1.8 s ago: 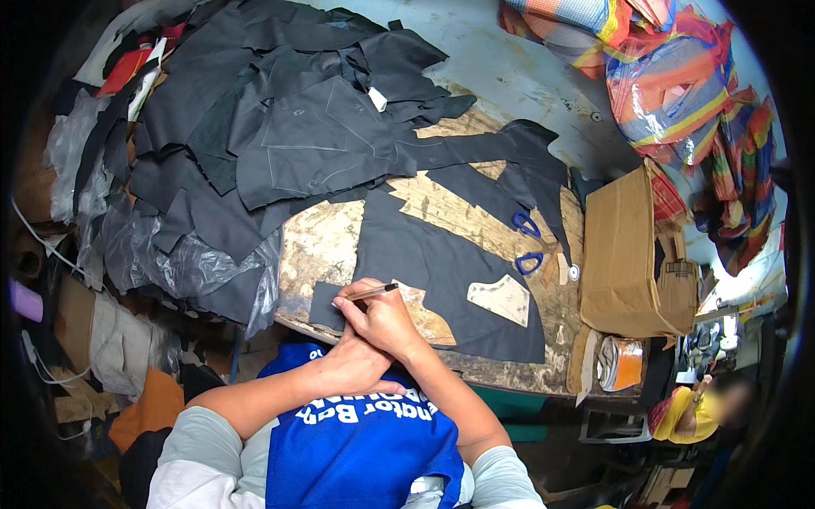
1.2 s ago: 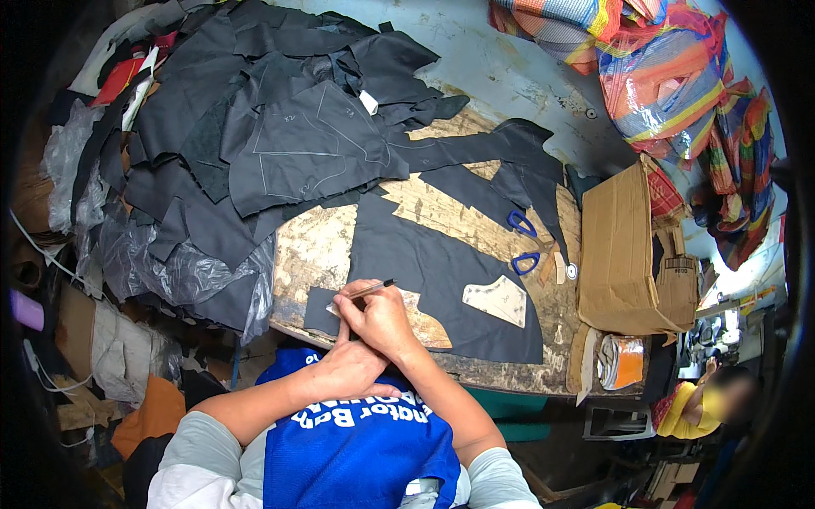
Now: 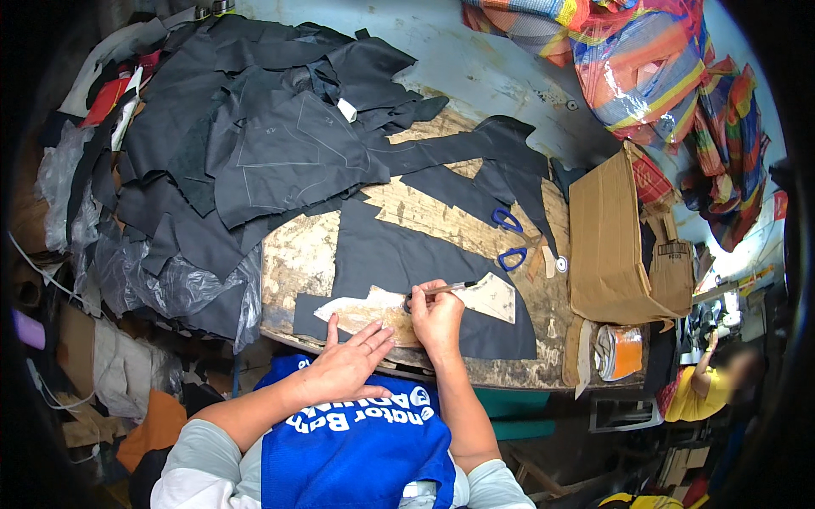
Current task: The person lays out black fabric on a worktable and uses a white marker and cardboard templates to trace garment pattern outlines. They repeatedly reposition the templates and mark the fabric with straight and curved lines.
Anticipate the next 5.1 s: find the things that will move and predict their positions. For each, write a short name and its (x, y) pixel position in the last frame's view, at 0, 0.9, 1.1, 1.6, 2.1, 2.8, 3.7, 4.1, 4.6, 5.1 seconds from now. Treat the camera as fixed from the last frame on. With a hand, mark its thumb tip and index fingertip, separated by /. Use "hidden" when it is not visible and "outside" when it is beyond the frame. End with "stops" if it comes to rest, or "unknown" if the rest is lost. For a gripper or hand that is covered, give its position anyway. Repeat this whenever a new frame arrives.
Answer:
marker pen with black cap: (446, 289) (429, 356) (372, 340) (409, 338) (434, 356) (456, 365) (446, 292) (440, 294) (443, 289) (410, 268)
large wing-shaped cardboard template: (377, 316) (400, 325) (384, 323) (373, 323) (393, 322) (308, 285) (384, 259) (389, 259) (390, 257) (379, 252)
left hand: (388, 396)/(387, 341) (413, 325)/(402, 305) (418, 280)/(395, 299) (421, 284)/(392, 311) (391, 340)/(400, 283) (290, 286)/(291, 268) (413, 333)/(416, 306) (407, 329)/(408, 297) (421, 338)/(416, 294) (430, 343)/(418, 293)
right hand: (415, 285)/(415, 292) (419, 347)/(424, 348) (342, 337)/(343, 328) (378, 341)/(379, 338) (408, 347)/(410, 347) (430, 345)/(430, 344) (415, 274)/(426, 256) (415, 275)/(427, 260) (418, 274)/(429, 259) (389, 271)/(388, 271)

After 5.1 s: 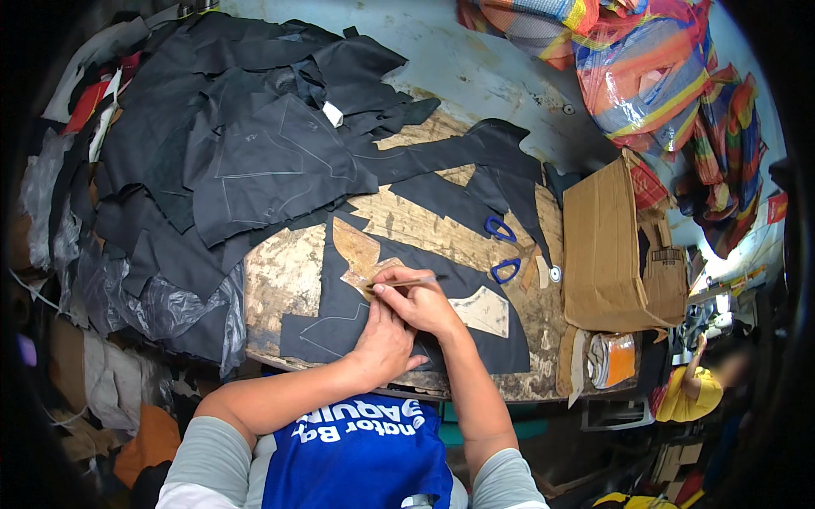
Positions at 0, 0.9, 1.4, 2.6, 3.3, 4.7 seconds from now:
marker pen with black cap: (400, 284) (370, 229) (362, 198) (436, 252) (397, 286) (444, 285)
large wing-shaped cardboard template: (367, 265) (346, 252) (354, 269) (381, 267) (385, 269) (350, 306)
left hand: (422, 358)/(409, 307) (416, 336)/(396, 298) (404, 335)/(403, 304) (401, 331)/(395, 291) (364, 238)/(370, 230) (356, 332)/(352, 295)
right hand: (378, 288)/(376, 287) (349, 252)/(358, 252) (336, 205)/(343, 208) (408, 254)/(412, 257) (371, 286)/(374, 288) (419, 276)/(419, 281)

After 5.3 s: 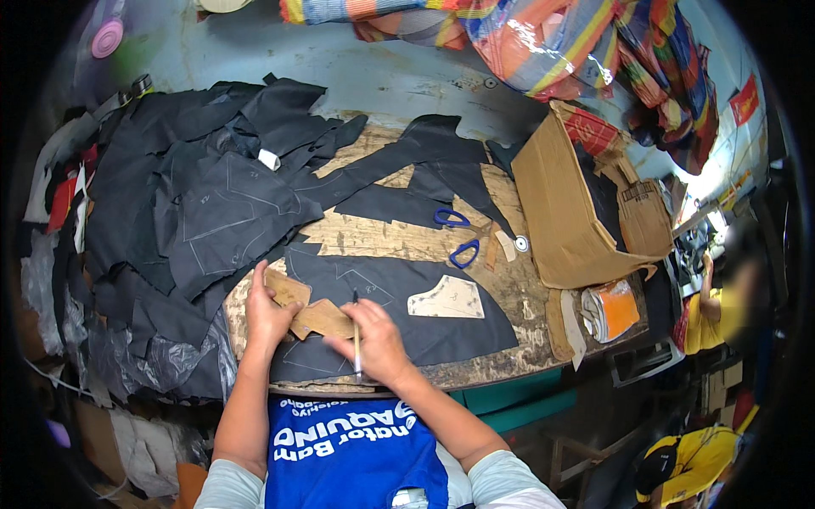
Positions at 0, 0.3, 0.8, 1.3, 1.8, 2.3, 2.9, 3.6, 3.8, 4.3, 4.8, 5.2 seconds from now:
marker pen with black cap: (357, 341) (363, 353) (528, 350) (422, 334) (426, 350) (480, 326) (361, 290) (406, 257) (437, 271) (445, 314) (374, 318) (482, 327)
large wing-shaped cardboard template: (309, 312) (323, 320) (544, 318) stops
medium boot-shaped cardboard template: (448, 299) (448, 299) (448, 299) (381, 303) (375, 307) (387, 303) (401, 298) (373, 303) (379, 304) (380, 302) (390, 300) (388, 304)
black fabric piece with a curved edge: (397, 299) (397, 299) (396, 319) (340, 329) (313, 322) stops
left hand: (297, 306)/(267, 264) (299, 308)/(265, 275) (312, 328)/(300, 284) (303, 338)/(296, 311) (392, 375)/(384, 335) unknown
right hand: (335, 334)/(348, 308) (341, 357)/(348, 322) (515, 330)/(534, 319) (406, 331)/(416, 313) (407, 337)/(416, 325) (448, 294)/(443, 287) (338, 305)/(345, 304) (383, 264)/(387, 267) (412, 273)/(416, 277) (423, 324)/(425, 325) (343, 319)/(346, 311) (445, 325)/(445, 321)

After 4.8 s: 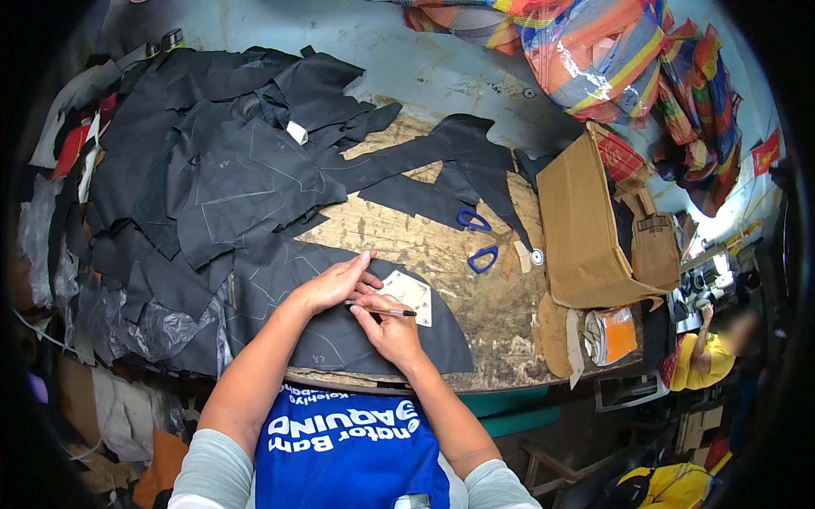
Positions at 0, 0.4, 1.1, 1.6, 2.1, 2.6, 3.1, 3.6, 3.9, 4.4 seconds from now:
marker pen with black cap: (386, 312) (490, 334) (442, 347) (425, 351) (407, 346) (353, 299) (362, 291) (461, 327) (446, 345) (414, 375)
medium boot-shaped cardboard template: (404, 295) (401, 298) (381, 342) (375, 336) (374, 332) (361, 328) (347, 324) (379, 333) (378, 330) (386, 333)
left hand: (366, 249)/(375, 257) (375, 263)/(377, 258) (411, 423)/(413, 394) (410, 426)/(405, 386) (419, 431)/(407, 375) (410, 402)/(401, 365) (410, 402)/(414, 361) (408, 398)/(403, 354) (400, 373)/(402, 348) (394, 333)/(397, 314)
right hand: (353, 308)/(358, 301) (454, 327)/(455, 323) (417, 330)/(412, 322) (411, 326)/(410, 318) (375, 358)/(376, 355) (334, 315)/(346, 321) (339, 298)/(344, 302) (433, 319)/(430, 323) (428, 333)/(428, 335) (384, 369)/(384, 363)

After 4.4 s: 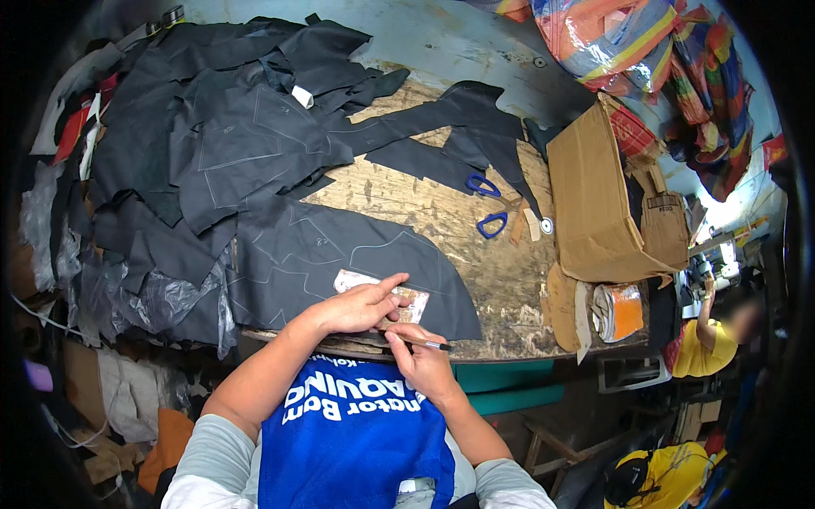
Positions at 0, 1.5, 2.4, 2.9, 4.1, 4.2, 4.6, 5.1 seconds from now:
marker pen with black cap: (420, 342) (465, 283) (467, 311) (468, 328) (468, 317) (463, 308) (432, 326) (433, 340)
medium boot-shaped cardboard template: (392, 299) (329, 282) (335, 283) (431, 285) (557, 294) stops
small curved cardboard template: (532, 225) (532, 225) (532, 225) (532, 225) (439, 321) (427, 316) (415, 313) (412, 311)
left hand: (401, 297)/(404, 279) (347, 320)/(350, 275) (348, 323)/(355, 289) (382, 341)/(382, 282) (350, 326)/(357, 271) (362, 315)/(362, 276) (385, 329)/(384, 313) (400, 385)/(400, 377)
right hand: (389, 335)/(389, 330) (432, 273)/(431, 274) (427, 252)/(428, 248) (448, 301)/(464, 294) (457, 312)/(448, 302) (447, 301)/(450, 288) (407, 325)/(421, 312) (418, 330)/(427, 316)

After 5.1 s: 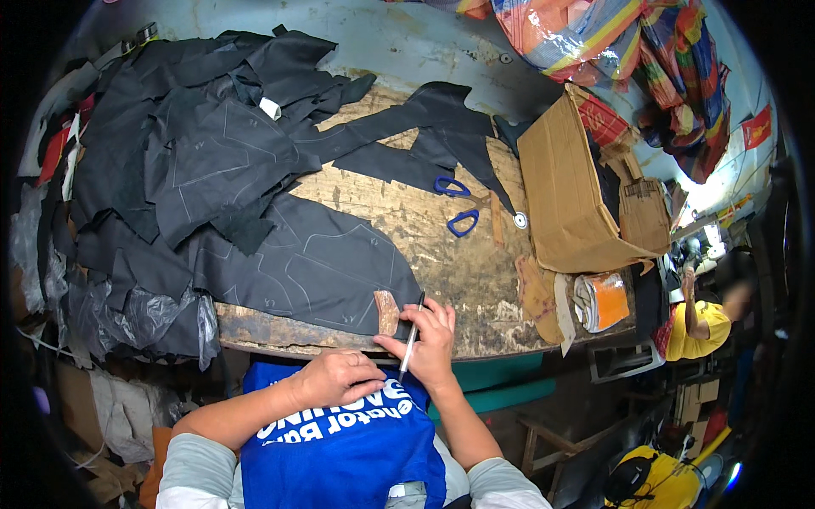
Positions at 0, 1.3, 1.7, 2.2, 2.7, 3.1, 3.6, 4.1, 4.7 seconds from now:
marker pen with black cap: (410, 341) (438, 344) (427, 322) (412, 308) (449, 329) (426, 345) (413, 343) (454, 353) (439, 324)
small curved cardboard template: (386, 313) (394, 323) (383, 322) (377, 326) (397, 322) (399, 323) (401, 320) (391, 320) (404, 292)
left hand: (379, 387)/(379, 380) (389, 383)/(407, 358) (396, 385)/(404, 357) (401, 387)/(405, 357) (391, 371)/(393, 355) (380, 316)/(401, 306) (380, 313)/(402, 296) (383, 322)/(386, 298) (400, 309)/(396, 285)
right hand: (395, 333)/(403, 318) (416, 336)/(417, 319) (395, 324)/(395, 325) (381, 313)/(385, 315) (421, 321)/(426, 321) (391, 337)/(393, 335) (385, 335)/(388, 333) (432, 325)/(432, 314) (417, 301)/(424, 289)

